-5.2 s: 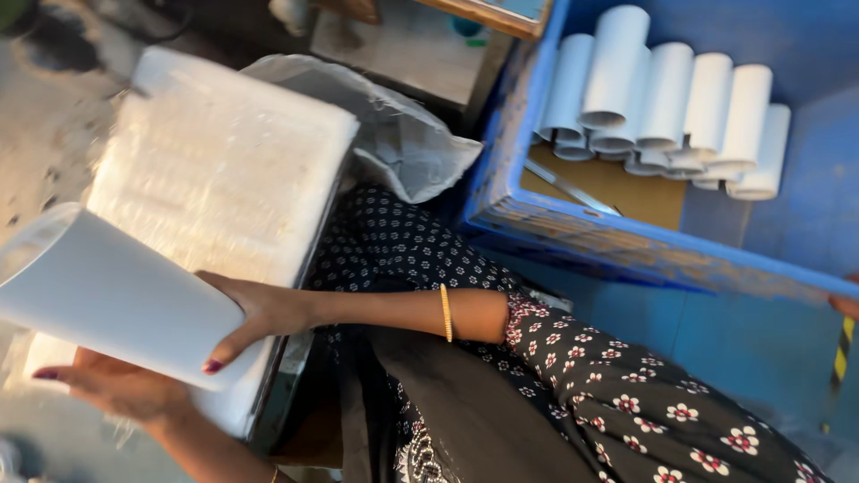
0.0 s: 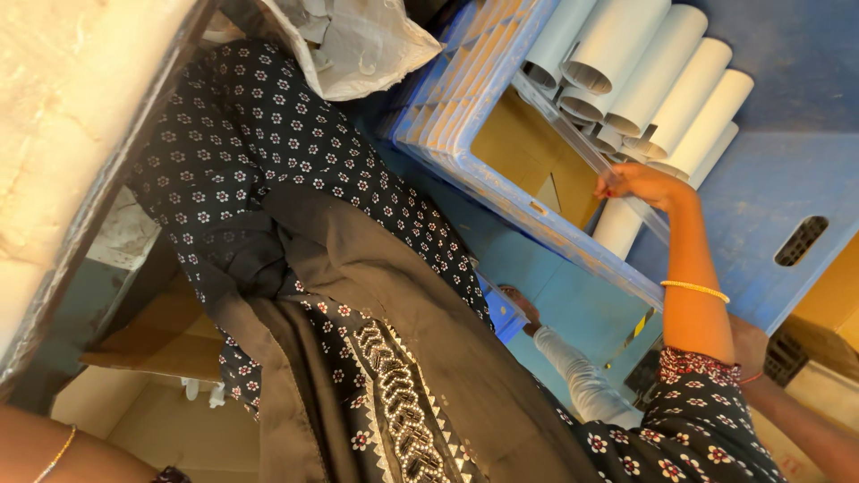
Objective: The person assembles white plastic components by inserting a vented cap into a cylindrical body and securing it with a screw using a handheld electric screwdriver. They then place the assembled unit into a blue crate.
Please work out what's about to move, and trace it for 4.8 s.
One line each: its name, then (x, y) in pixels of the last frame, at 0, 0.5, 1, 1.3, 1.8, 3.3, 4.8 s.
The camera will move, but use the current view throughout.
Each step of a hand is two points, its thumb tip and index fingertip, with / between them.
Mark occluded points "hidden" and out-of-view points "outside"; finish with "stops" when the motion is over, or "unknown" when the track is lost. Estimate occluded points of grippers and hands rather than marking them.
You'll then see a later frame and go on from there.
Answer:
long clear plastic strip: (597, 164) (761, 89) outside outside outside outside outside
right hand: (600, 194)/(589, 186) (703, 125)/(699, 125) outside (576, 25)/outside outside outside outside

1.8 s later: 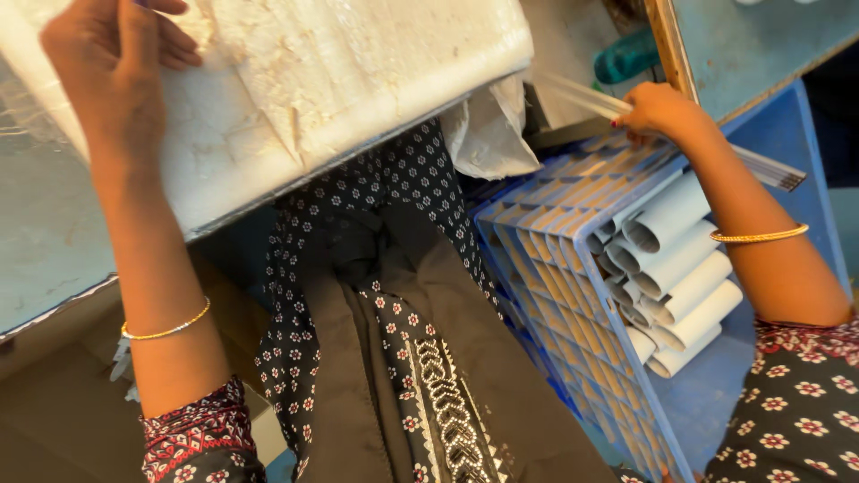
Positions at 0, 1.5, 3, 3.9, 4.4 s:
long clear plastic strip: (664, 127) (628, 74) (582, 34) hidden hidden
left hand: outside/(176, 28) outside stops
right hand: (599, 126)/(615, 123) (592, 61)/(614, 55) (553, 39)/(585, 18) (509, 71)/(513, 82) outside

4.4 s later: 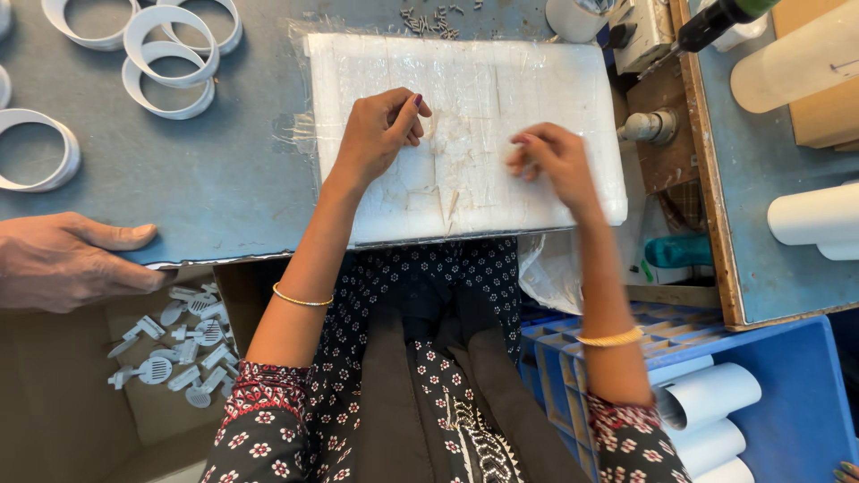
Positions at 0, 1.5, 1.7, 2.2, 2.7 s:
left hand: (418, 99)/(426, 115) (405, 75)/(424, 98) (406, 74)/(424, 98) (406, 80)/(421, 103) (413, 102)/(424, 123)
right hand: (521, 134)/(509, 136) (532, 121)/(520, 122) (533, 119)/(521, 121) (532, 123)/(520, 124) (536, 129)/(526, 129)

